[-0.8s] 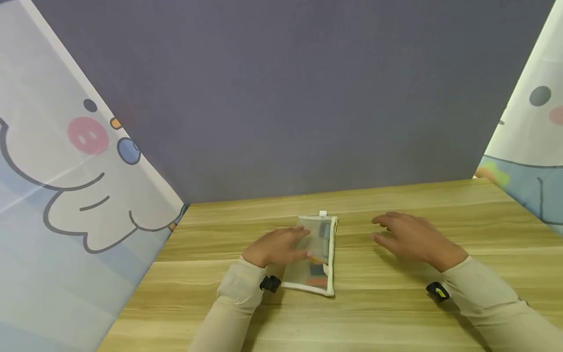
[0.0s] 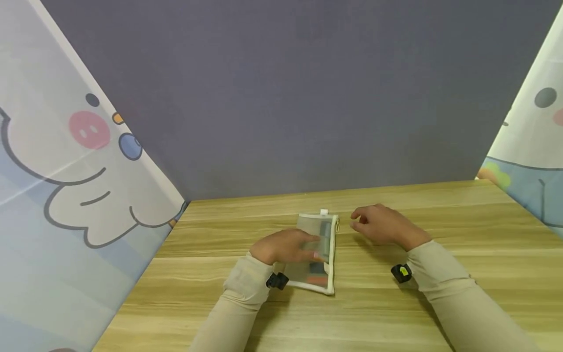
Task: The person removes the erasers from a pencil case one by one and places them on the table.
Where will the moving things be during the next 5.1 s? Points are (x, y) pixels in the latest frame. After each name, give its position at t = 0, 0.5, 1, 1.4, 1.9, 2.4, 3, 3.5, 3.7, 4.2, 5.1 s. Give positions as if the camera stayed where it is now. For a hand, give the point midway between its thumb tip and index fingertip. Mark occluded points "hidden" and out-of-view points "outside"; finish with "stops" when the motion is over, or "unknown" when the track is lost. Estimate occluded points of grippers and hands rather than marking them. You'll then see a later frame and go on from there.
right hand: (354, 225) (347, 223) (342, 226) (340, 229) (340, 232) (338, 227) (338, 227) (336, 232) (336, 232) (337, 232) (341, 228)

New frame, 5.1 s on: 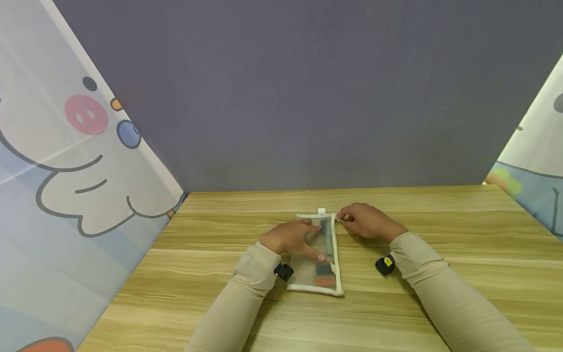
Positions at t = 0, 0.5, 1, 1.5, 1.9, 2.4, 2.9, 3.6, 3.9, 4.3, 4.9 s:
right hand: (342, 224) (344, 225) (345, 226) (345, 227) (345, 229) (346, 232) (347, 234) (347, 236) (347, 239) (349, 244) (352, 250)

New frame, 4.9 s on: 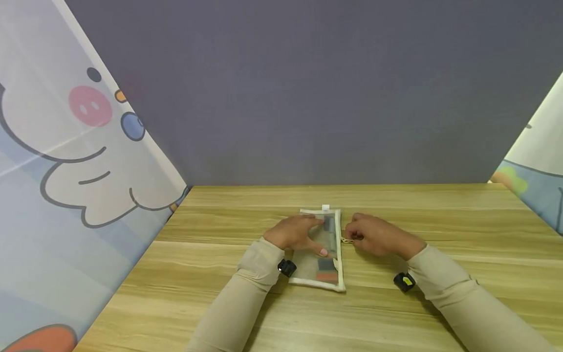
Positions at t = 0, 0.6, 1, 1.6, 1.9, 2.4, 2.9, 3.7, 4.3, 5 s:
right hand: (355, 246) (354, 256) (355, 259) (355, 268) (355, 270) (358, 277) (357, 284) (360, 300) (362, 298) (353, 275)

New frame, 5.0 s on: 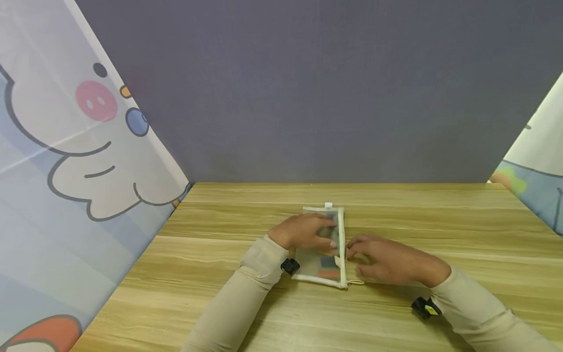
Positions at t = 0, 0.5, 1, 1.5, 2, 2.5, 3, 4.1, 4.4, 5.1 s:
left hand: (339, 238) (344, 240) (351, 243) (354, 245) (349, 244) (337, 233) (322, 240) (324, 241) (325, 242) (333, 240)
right hand: (353, 270) (350, 263) (351, 259) (352, 262) (351, 262) (351, 263) (350, 264) (354, 263) (355, 262) (358, 252)

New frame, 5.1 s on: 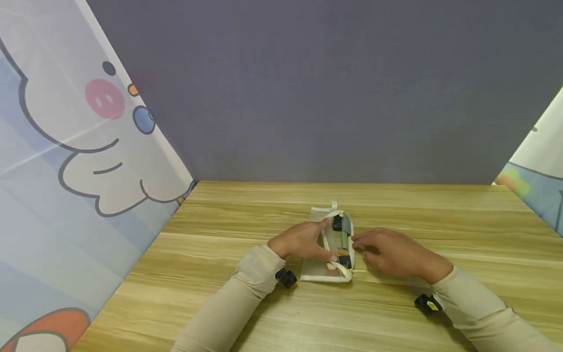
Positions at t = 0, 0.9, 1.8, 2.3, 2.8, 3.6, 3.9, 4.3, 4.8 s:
right hand: (361, 253) (360, 237) (354, 229) (353, 224) (350, 228) (351, 230) stops

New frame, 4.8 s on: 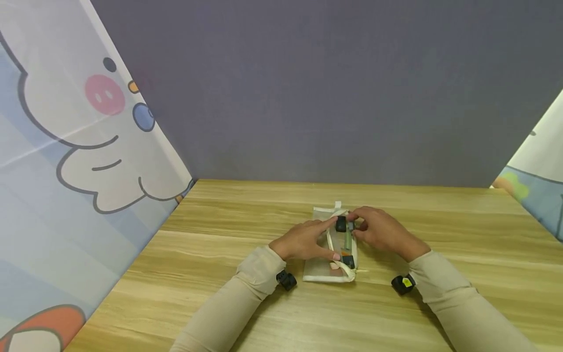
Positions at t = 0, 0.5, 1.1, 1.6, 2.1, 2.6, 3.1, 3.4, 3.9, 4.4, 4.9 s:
small gray eraser: (350, 226) (354, 224) (356, 225) (364, 227) (376, 222) (391, 219) (404, 221) (408, 221) (411, 225) stops
right hand: (353, 230) (356, 228) (356, 226) (364, 227) (378, 222) (394, 219) (407, 223) (412, 222) (417, 226) stops

